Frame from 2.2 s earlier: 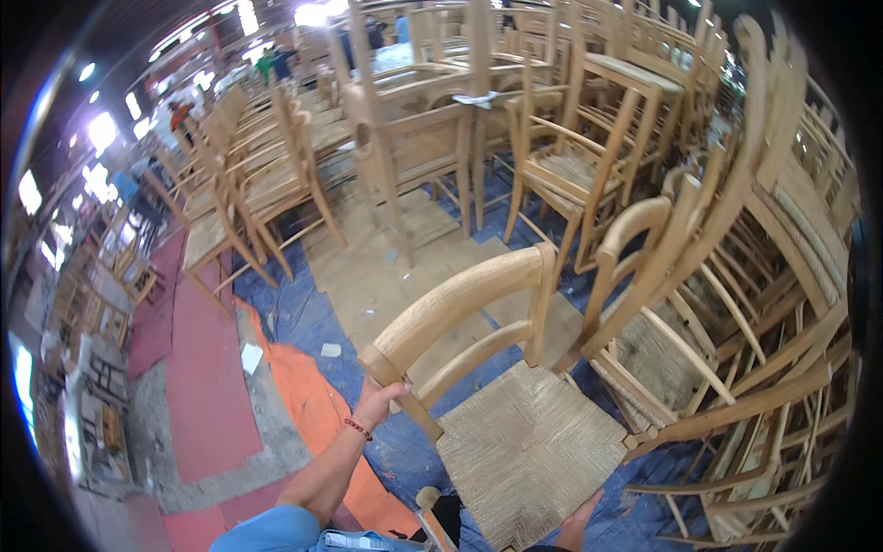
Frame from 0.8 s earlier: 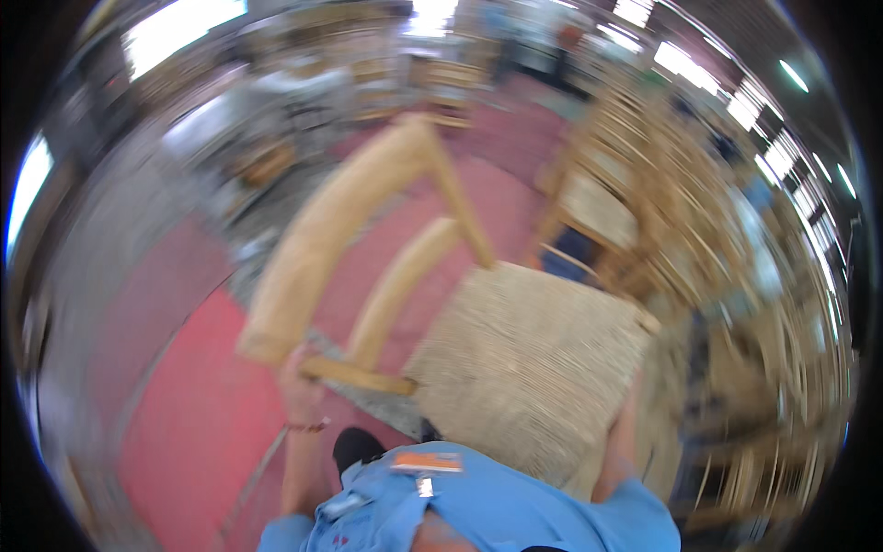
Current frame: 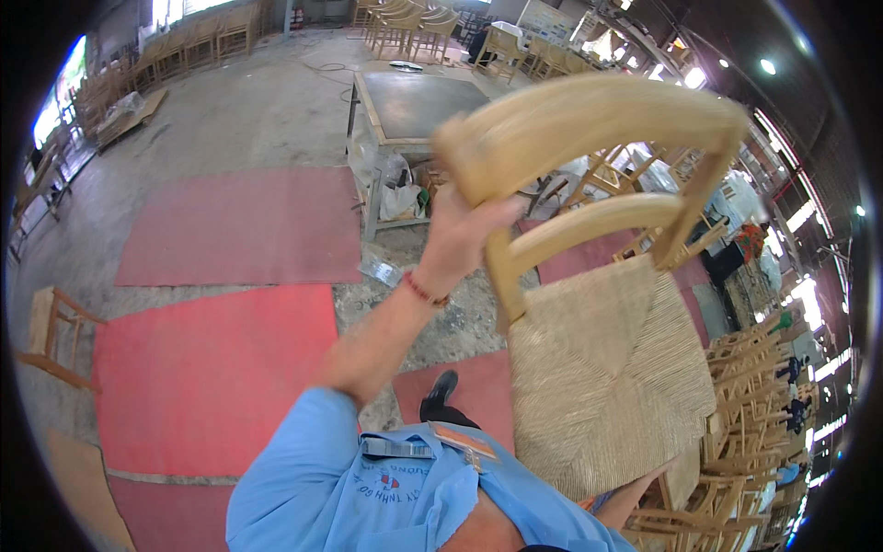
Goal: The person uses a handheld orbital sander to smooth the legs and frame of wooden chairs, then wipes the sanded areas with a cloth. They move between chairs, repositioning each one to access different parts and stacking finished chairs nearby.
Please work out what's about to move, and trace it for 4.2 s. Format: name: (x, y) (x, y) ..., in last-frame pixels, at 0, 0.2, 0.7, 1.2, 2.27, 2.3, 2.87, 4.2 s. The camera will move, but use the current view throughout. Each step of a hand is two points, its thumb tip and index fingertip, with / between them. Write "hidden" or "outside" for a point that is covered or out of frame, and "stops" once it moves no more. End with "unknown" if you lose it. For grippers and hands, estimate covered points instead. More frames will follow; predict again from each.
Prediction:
wooden chair with woven seat: (604, 331) (597, 253) (527, 87) (492, 37) (477, 35) (478, 34) (478, 38) hidden
left hand: (510, 207)/(510, 181) (622, 168)/(636, 155) outside (459, 60)/(447, 56) (441, 42)/(433, 44) (442, 40)/(433, 40) (435, 40)/(429, 44) (538, 204)/(536, 204)
right hand: (686, 426)/(673, 409) (650, 332)/(639, 315) (595, 137)/(585, 128) (545, 42)/(537, 45) (516, 64)/(519, 65) (518, 63)/(520, 64) (518, 66)/(518, 69) (591, 267)/(586, 275)

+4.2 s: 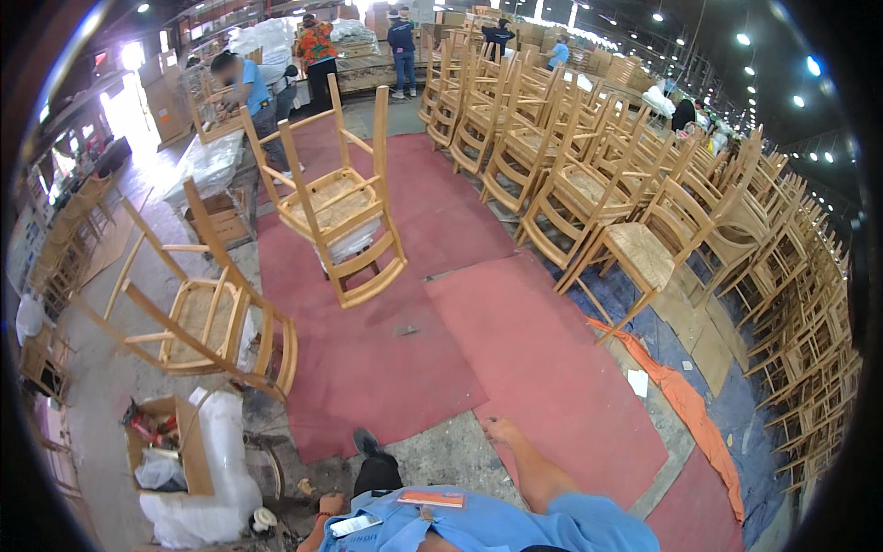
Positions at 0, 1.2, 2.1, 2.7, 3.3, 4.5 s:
wooden chair with woven seat: (331, 207) (339, 170) (397, 136) (433, 98) (411, 116) (411, 84)
left hand: (349, 492)/(344, 490) (308, 233)/(307, 232) (370, 107)/(376, 114) (404, 74)/(410, 84) (395, 124)/(402, 131) (351, 164)/(349, 170)
right hand: (480, 423)/(483, 423) (484, 311)/(487, 318) (424, 237)/(437, 238) (466, 201)/(471, 197) (448, 154)/(453, 157) (437, 73)/(438, 72)

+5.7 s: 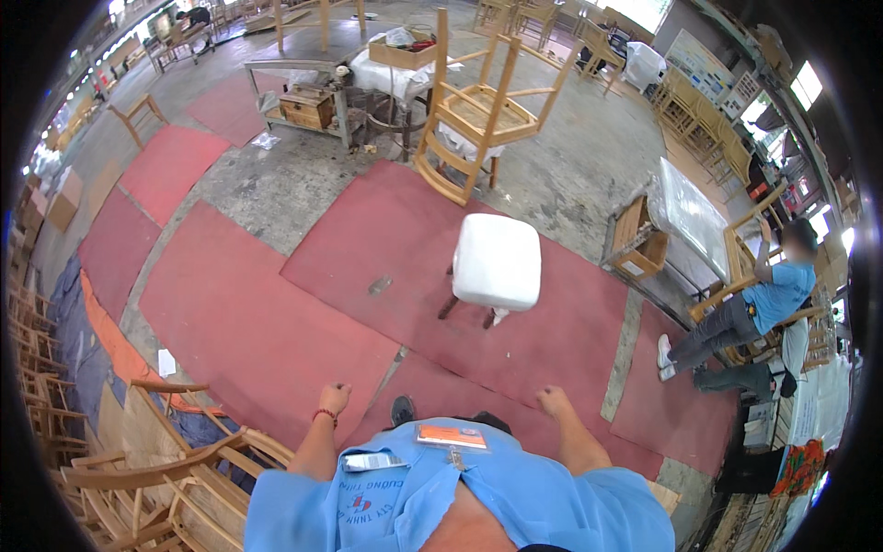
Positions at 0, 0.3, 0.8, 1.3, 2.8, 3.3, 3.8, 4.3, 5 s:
wooden chair with woven seat: (483, 117) (483, 117) (483, 117) (487, 94) (484, 100) (483, 103) stops
red orbital sander with yellow pad: (418, 46) (418, 46) (418, 46) (418, 46) (418, 46) (418, 46) (426, 38) (428, 54) outside
left hand: (350, 386)/(344, 387) (379, 337)/(373, 337) (481, 116)/(474, 116) (526, 74)/(518, 69) (514, 45)/(513, 45) (510, 53)/(511, 55) (411, 42)/(410, 43) (418, 58)/(415, 59) (400, 5)/(405, 4)
right hand: (535, 393)/(534, 392) (518, 399)/(516, 404) (505, 282)/(509, 285) (475, 359)/(471, 365) (432, 353)/(437, 355) (437, 309)/(439, 312) (453, 235)/(456, 240) (439, 221)/(435, 224) (421, 26)/(424, 25)

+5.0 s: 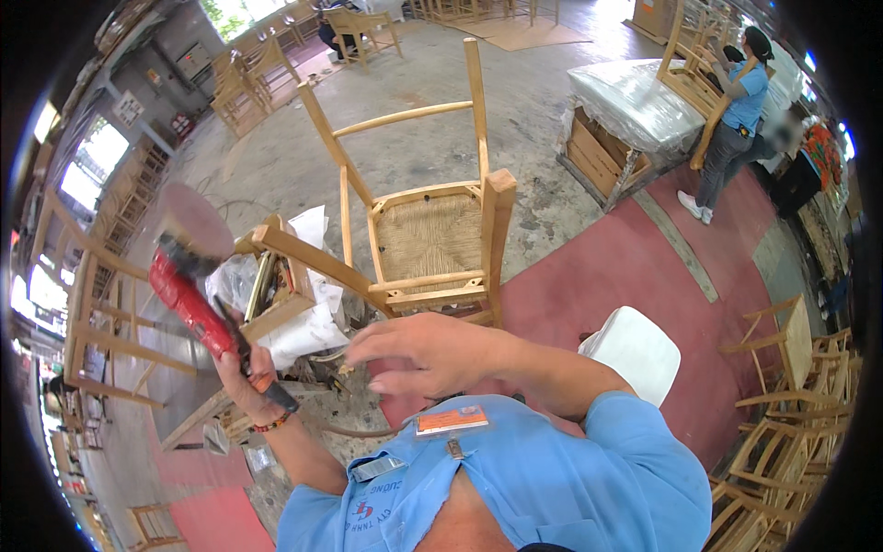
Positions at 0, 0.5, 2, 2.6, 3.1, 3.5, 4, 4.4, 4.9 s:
red orbital sander with yellow pad: (190, 293) (521, 176) (560, 228) (595, 215) (670, 269) (639, 265) (544, 228) (624, 204) (629, 195)
left hand: (227, 348)/(216, 311) (559, 326)/(544, 266) (521, 209)/(502, 177) (516, 211)/(501, 182) (506, 184)/(494, 168) (489, 206)/(473, 170) (485, 212)/(471, 174) (496, 215)/(485, 177) (510, 212)/(504, 179)
right hand: (379, 394)/(352, 363) (494, 262)/(576, 160) (549, 253)/(578, 205) (583, 232)/(607, 199) (683, 254)/(677, 248) (642, 269)/(645, 241) (548, 263)/(564, 203) (613, 219)/(616, 183) (617, 206)/(636, 183)

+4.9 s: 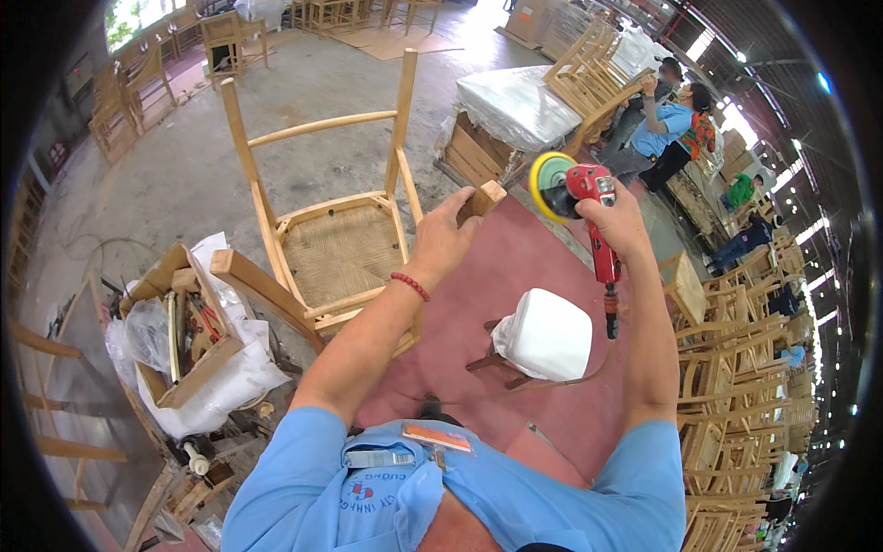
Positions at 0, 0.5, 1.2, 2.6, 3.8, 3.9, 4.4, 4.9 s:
red orbital sander with yellow pad: (590, 200) (581, 196) (205, 227) (184, 292) stops
white plastic mallet: (196, 460) (196, 460) (196, 460) (203, 454) (581, 230) (568, 222) (544, 202) (541, 182)
left hand: (477, 218)/(468, 188) (473, 223)/(460, 192) (217, 357)/(194, 314) (211, 452)/(201, 464) (484, 238)/(455, 199) (493, 226)/(465, 193) (492, 217)/(470, 195) (487, 217)/(467, 198)
right hand: (582, 209)/(586, 189) (577, 206)/(577, 181) (175, 279)/(183, 227) (394, 378)/(400, 372) (548, 233)/(561, 217) (530, 230)/(545, 210) (503, 218)/(518, 191) (507, 195)/(518, 163)

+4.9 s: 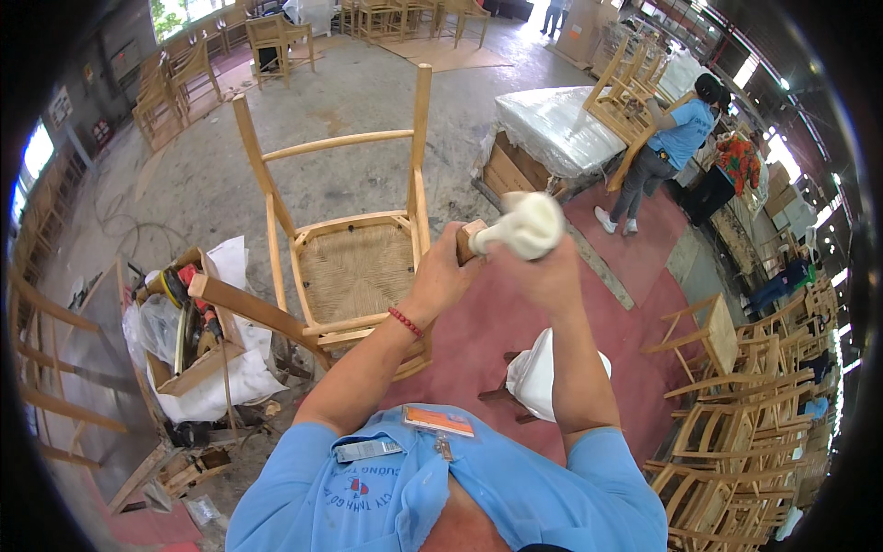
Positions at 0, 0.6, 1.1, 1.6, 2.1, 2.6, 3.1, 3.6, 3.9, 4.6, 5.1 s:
wooden chair with woven seat: (356, 276) (348, 280) (336, 290) (331, 285) (363, 271) (341, 272) (354, 264) (479, 316) (587, 365) (650, 360) (630, 350)
white plastic mallet: (519, 229) (324, 385) (186, 454) (192, 440) (185, 437) (142, 394) hidden hidden hidden hidden hidden
left hand: (485, 256)/(467, 232) (310, 383)/(333, 371) (194, 452)/(195, 459) (206, 448)/(201, 453) (196, 443)/(193, 450) (253, 355)/(225, 307) (263, 278)/(254, 270) (342, 188)/(342, 179) (569, 194)/(566, 187) (671, 262)/(670, 281) (644, 311)/(643, 293)
right hand: (496, 237)/(515, 199) (353, 387)/(312, 361) (392, 364)/(370, 346) (359, 344)/(352, 333) (435, 366)/(433, 360) (455, 296)/(483, 275) (444, 237)/(449, 232) (610, 306)/(617, 302) (708, 396)/(712, 395) (645, 284)/(658, 301) (608, 327)/(631, 326)

